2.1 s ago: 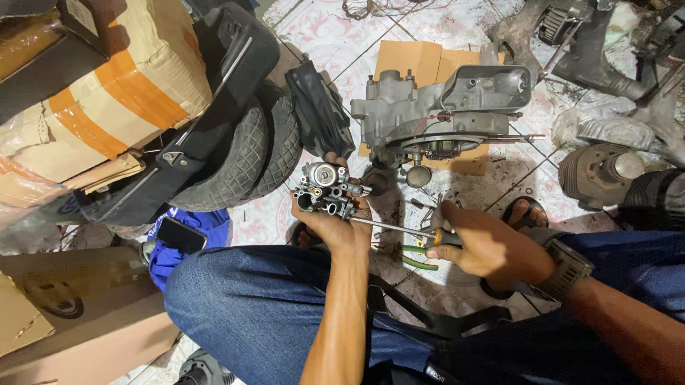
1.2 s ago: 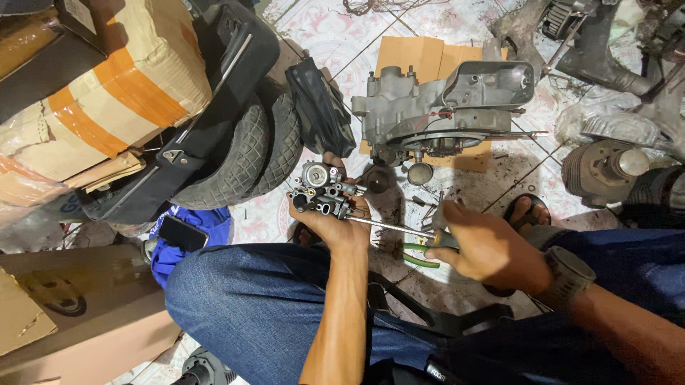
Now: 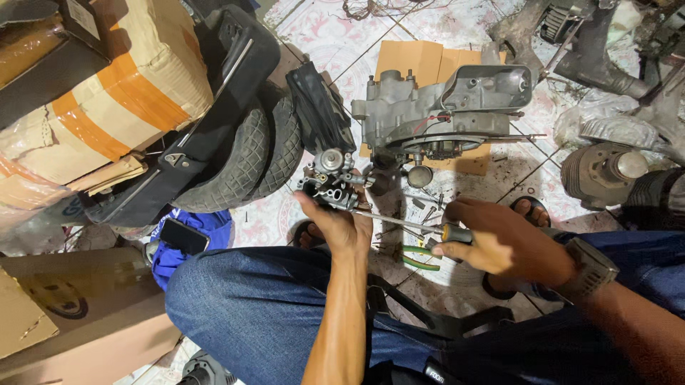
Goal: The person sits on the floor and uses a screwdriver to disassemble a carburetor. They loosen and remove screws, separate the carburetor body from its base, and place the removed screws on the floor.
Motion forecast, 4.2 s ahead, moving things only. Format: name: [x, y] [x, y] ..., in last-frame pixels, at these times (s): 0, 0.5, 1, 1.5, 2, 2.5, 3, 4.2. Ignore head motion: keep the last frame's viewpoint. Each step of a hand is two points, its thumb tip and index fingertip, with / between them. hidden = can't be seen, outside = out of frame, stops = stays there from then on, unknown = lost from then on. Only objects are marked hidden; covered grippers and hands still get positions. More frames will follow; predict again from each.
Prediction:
grey metal carburetor body: [332, 183] [333, 171] [332, 171] [337, 170] [341, 170] stops
long screwdriver with black and yellow handle: [424, 228] [427, 220] [429, 214] [433, 209] [439, 205] [442, 204] stops
left hand: [299, 193]/[315, 168] [348, 184]/[321, 152] [347, 182]/[322, 154] [352, 178]/[326, 152] [360, 178]/[334, 153] [360, 176]/[338, 152] stops
right hand: [429, 247]/[444, 211] [441, 246]/[460, 231] [450, 239]/[465, 219] [452, 231]/[469, 212] [459, 230]/[471, 209] [455, 215]/[475, 190] [455, 223]/[470, 190] [453, 216]/[472, 201]

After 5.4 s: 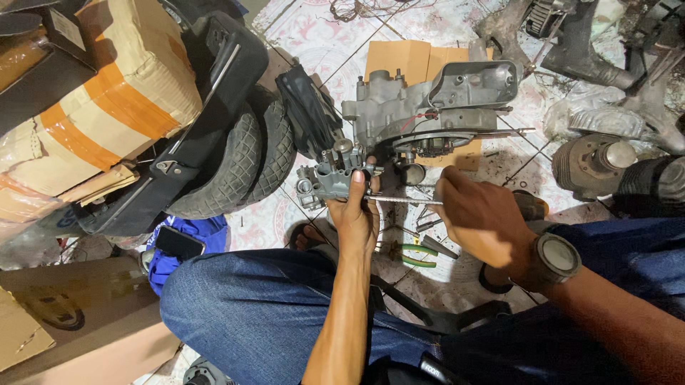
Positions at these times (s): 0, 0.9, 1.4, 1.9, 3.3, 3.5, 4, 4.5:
grey metal carburetor body: [341, 174] [341, 175] [362, 179] [368, 182] [365, 181] stops
long screwdriver with black and yellow handle: [445, 203] [443, 200] [414, 220] [413, 231] [418, 224] stops
left hand: [361, 170]/[339, 160] [358, 169]/[340, 163] [375, 172]/[374, 171] [386, 177]/[376, 178] [386, 176]/[372, 178] [389, 175]/[379, 175] stops
right hand: [440, 209]/[447, 203] [443, 203]/[443, 204] [396, 225]/[389, 207] [403, 221]/[394, 213] [402, 216]/[398, 205] stops

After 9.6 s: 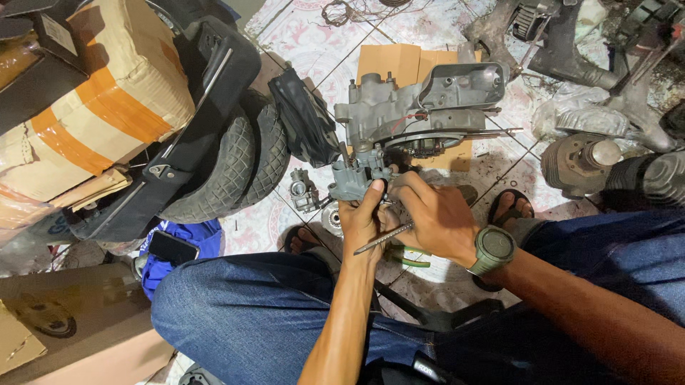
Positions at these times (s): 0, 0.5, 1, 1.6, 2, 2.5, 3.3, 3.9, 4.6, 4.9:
grey metal carburetor body: [359, 176] [358, 177] [356, 176] [335, 171] [335, 167] [346, 170] [360, 182] [365, 182] stops
long screwdriver with black and yellow handle: [413, 225] [412, 223] [414, 223] [449, 184] [451, 206] [455, 188] [423, 241] [425, 246] [423, 236] [424, 232]
small metal carburetor cover with spring: hidden hidden hidden hidden hidden hidden [382, 211] [393, 220] [397, 217] [401, 214]
left hand: [383, 183]/[369, 185] [380, 180]/[367, 182] [377, 181]/[366, 182] [350, 166]/[339, 162] [353, 169]/[341, 164] [364, 181]/[353, 159] [338, 188]/[367, 180] [346, 185]/[362, 172] stops
right hand: [389, 215]/[394, 203] [393, 213]/[400, 204] [394, 215]/[396, 206] [447, 196]/[455, 192] [454, 178]/[455, 181] [452, 198]/[462, 196] [371, 231]/[385, 199] [384, 233]/[392, 208] [390, 232]/[393, 203] [393, 220]/[397, 203]

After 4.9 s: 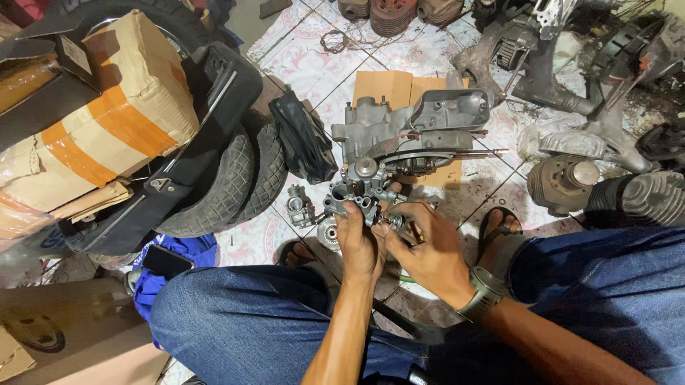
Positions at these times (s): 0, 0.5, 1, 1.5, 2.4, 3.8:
grey metal carburetor body: [363, 191] [362, 192] [355, 193] [340, 191] [322, 187] [341, 190]
long screwdriver with black and yellow handle: [417, 238] [411, 247] [414, 244] [425, 237] [443, 217] [454, 217]
small metal carburetor cover with spring: [396, 222] [397, 224] [399, 223] [413, 213] [432, 201] [435, 199]
left hand: [347, 196]/[358, 185] [347, 187]/[363, 194] [334, 194]/[367, 187] [322, 194]/[343, 177] [300, 188]/[323, 176] [316, 199]/[341, 181]
right hand: [388, 227]/[392, 211] [386, 226]/[391, 212] [388, 228]/[398, 211] [401, 214]/[408, 200] [430, 203]/[431, 192] [448, 211]/[448, 205]

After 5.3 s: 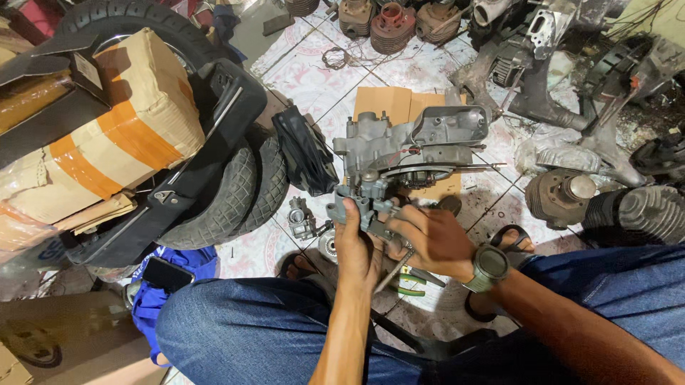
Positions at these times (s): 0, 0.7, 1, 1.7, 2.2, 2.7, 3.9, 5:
grey metal carburetor body: [364, 202] [329, 201] [319, 204] [327, 207] [339, 217] [362, 215] [378, 214] [378, 213]
long screwdriver with black and yellow handle: [413, 250] [434, 228] [430, 208] [419, 220] [419, 238] [407, 214] [424, 216] [424, 213]
left hand: [347, 195]/[358, 192] [292, 201]/[332, 190] [282, 205]/[314, 193] [286, 204]/[335, 183] [298, 212]/[323, 193] [342, 206]/[348, 195] [369, 202]/[370, 199] [373, 206]/[368, 199]
right hand: [393, 240]/[388, 229] [430, 234]/[431, 209] [409, 224]/[406, 205] [422, 228]/[418, 217] [434, 253]/[430, 247] [401, 225]/[406, 232] [405, 216]/[408, 221] [403, 209]/[423, 227]

